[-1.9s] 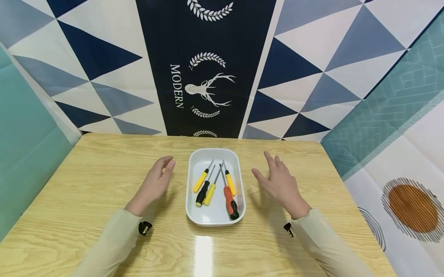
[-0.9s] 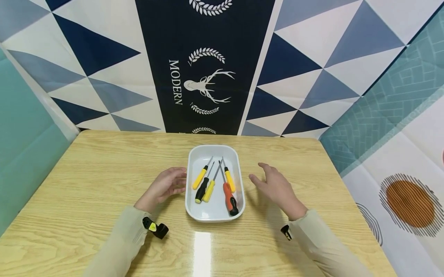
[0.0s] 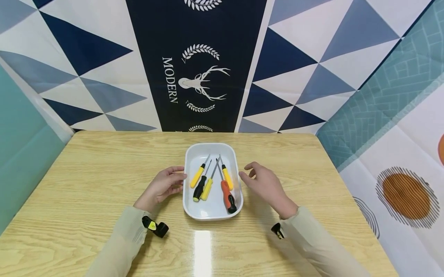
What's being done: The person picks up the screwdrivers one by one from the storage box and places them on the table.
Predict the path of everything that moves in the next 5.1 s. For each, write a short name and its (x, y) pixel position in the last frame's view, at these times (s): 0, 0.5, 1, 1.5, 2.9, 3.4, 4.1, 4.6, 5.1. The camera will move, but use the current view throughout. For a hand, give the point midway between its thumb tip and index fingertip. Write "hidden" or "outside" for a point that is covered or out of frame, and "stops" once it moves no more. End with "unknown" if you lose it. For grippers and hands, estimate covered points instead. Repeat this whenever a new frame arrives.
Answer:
right hand: (249, 171) (237, 172) (226, 175) (223, 178) (217, 179) (218, 180) (217, 183) stops

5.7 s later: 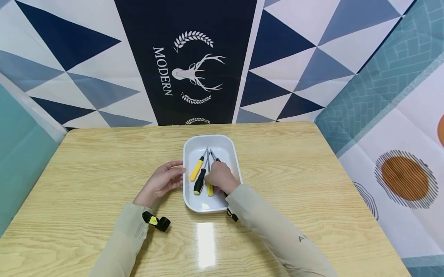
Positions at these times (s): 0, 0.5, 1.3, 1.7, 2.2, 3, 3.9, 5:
yellow-handled screwdriver: (210, 178) (210, 178) (211, 168) (219, 163) (227, 163) (239, 163) (254, 167) (260, 169)
right hand: (217, 179) (217, 180) (218, 169) (226, 163) (234, 162) (247, 161) (261, 167) (268, 169)

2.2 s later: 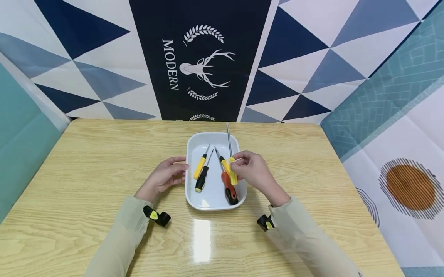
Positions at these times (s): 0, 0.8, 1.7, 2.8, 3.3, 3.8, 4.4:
yellow-handled screwdriver: (232, 162) (244, 163) (259, 167) (265, 170) (266, 171) (268, 174) (269, 176)
right hand: (239, 162) (252, 162) (266, 168) (273, 170) (275, 171) (276, 173) (276, 175)

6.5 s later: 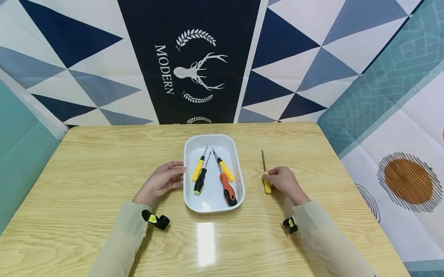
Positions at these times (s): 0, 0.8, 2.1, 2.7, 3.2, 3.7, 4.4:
right hand: (273, 176) (274, 176) (272, 166) (264, 165) (256, 164) (246, 164) (230, 167)

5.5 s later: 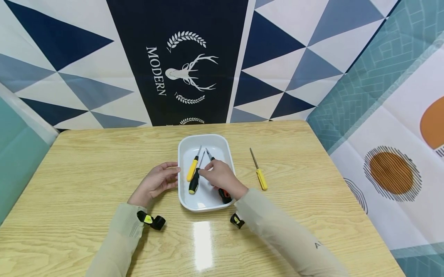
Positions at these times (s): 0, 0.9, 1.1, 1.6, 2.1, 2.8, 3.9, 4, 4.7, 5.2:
black-handled screwdriver with yellow end: (198, 172) (198, 172) (198, 172) (198, 172) (197, 172) (197, 172) (202, 170) (202, 170) (205, 169) (207, 167)
right hand: (209, 172) (205, 177) (206, 177) (204, 179) (202, 180) (201, 181) (208, 177) (208, 177) (211, 174) (212, 173)

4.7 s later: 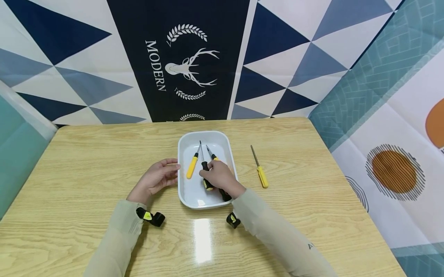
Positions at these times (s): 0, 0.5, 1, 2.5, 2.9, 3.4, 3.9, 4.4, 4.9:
black-handled screwdriver with yellow end: (205, 166) (207, 164) (215, 162) (263, 159) (270, 159) (275, 160) (281, 160) stops
right hand: (211, 172) (212, 171) (220, 169) (267, 164) (273, 163) (278, 163) (284, 163) stops

